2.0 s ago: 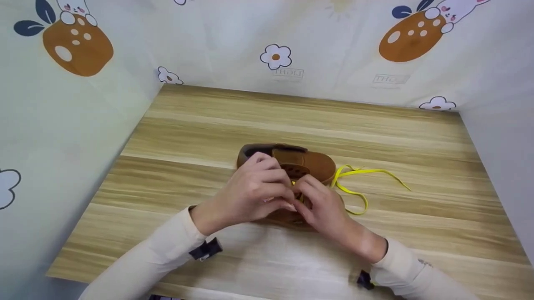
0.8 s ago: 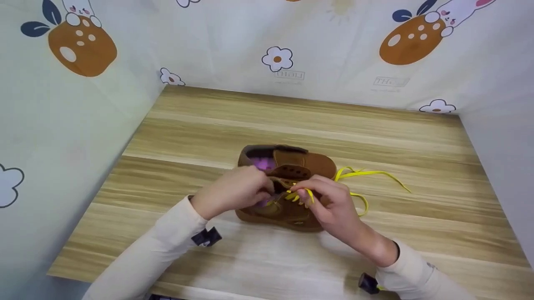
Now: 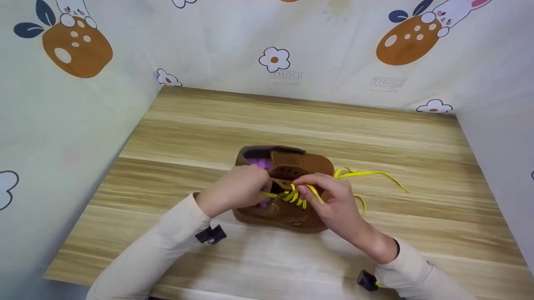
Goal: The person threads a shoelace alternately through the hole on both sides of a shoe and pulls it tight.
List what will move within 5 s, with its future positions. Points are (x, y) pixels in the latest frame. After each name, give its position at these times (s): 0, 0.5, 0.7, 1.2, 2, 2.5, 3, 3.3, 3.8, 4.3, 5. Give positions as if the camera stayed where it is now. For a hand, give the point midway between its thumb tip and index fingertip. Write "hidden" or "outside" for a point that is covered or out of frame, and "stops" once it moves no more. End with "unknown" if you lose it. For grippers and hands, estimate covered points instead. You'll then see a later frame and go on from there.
brown suede shoe: (285, 212) (276, 219) (275, 219) (283, 213) stops
yellow shoelace: (295, 195) (269, 171) (273, 172) (289, 188) (288, 193) (283, 194) (280, 194) (281, 195) (293, 193) stops
left hand: (260, 201) (265, 168) (265, 164) (284, 163) (280, 183) (281, 182) (281, 182) (282, 181) (281, 167) (268, 142) (266, 188)
right hand: (294, 190) (256, 197) (251, 201) (281, 166) (286, 193) (291, 197) (285, 193) (283, 193) (289, 195) stops

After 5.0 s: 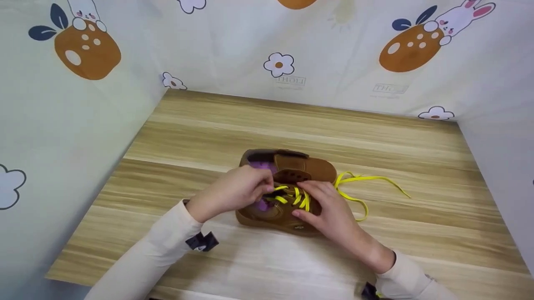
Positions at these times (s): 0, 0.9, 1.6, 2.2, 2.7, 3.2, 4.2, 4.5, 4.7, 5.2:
brown suede shoe: (290, 168) (290, 168) (309, 173) (310, 172) (308, 170) (307, 170) (291, 176) (293, 175) (291, 169) (290, 169)
yellow shoelace: (348, 180) (343, 183) (348, 182) (350, 199) (358, 177) (358, 177) (354, 178) (355, 177) (358, 176) (312, 156)
left hand: (270, 191) (270, 195) (300, 172) (301, 173) (302, 174) (302, 173) (299, 178) (297, 169) (299, 153) (310, 123)
right hand: (292, 200) (346, 169) (346, 164) (324, 176) (311, 184) (311, 181) (304, 183) (305, 184) (307, 176) (307, 138)

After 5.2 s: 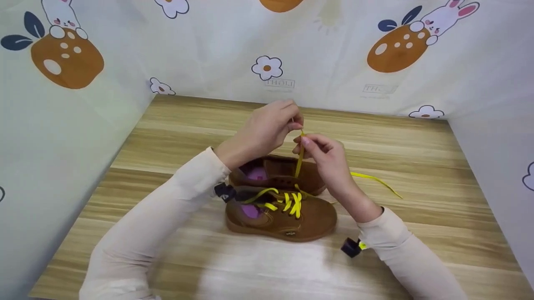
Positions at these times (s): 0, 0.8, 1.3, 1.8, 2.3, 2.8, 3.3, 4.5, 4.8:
yellow shoelace: (300, 163) (298, 173) (297, 175) (297, 173) (298, 165) (293, 156) (295, 154) (295, 169) (295, 169)
left hand: (298, 127) (284, 157) (285, 155) (287, 157) (285, 128) (275, 92) (303, 119) (284, 180) (283, 179)
right hand: (295, 143) (296, 167) (292, 163) (292, 162) (303, 160) (296, 165) (298, 140) (290, 156) (293, 178)

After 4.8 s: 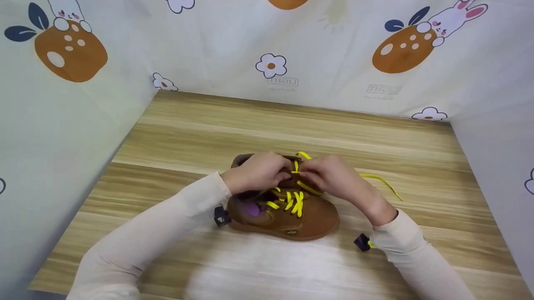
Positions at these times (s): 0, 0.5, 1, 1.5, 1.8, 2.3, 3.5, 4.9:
brown suede shoe: (291, 178) (289, 179) (280, 178) (282, 175) stops
left hand: (286, 178) (286, 178) (284, 174) (279, 170) (266, 153) (264, 158) unknown

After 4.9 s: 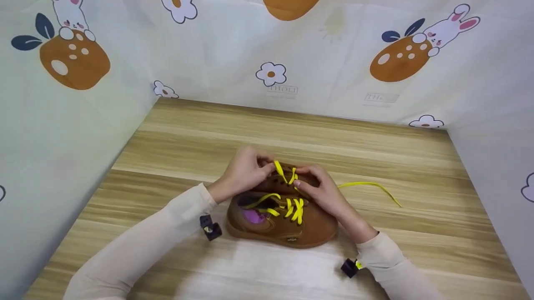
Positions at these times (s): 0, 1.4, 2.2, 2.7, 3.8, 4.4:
yellow shoelace: (291, 176) (291, 175) (299, 185) (334, 170) (320, 189) (297, 176)
left hand: (273, 168) (260, 172) (276, 163) (276, 165) (267, 177) (273, 182)
right hand: (291, 179) (295, 177) (304, 193) (377, 154) (312, 142) (296, 174)

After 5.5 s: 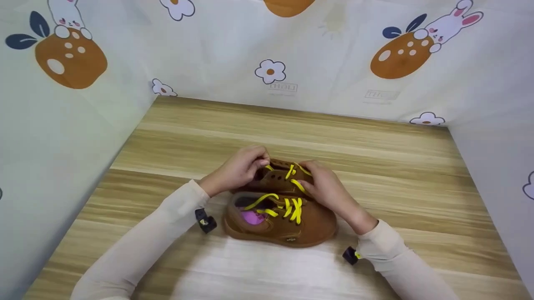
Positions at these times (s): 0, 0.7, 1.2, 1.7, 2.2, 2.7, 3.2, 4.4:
yellow shoelace: (293, 172) (293, 174) (294, 175) (294, 178) (294, 176) (292, 177) (293, 176) (311, 165)
left hand: (265, 168) (271, 174) (281, 176) (284, 176) (289, 166) (273, 185) (244, 165) (248, 161)
right hand: (295, 174) (294, 174) (295, 177) (294, 179) (298, 182) (299, 179) (301, 175) (360, 77)

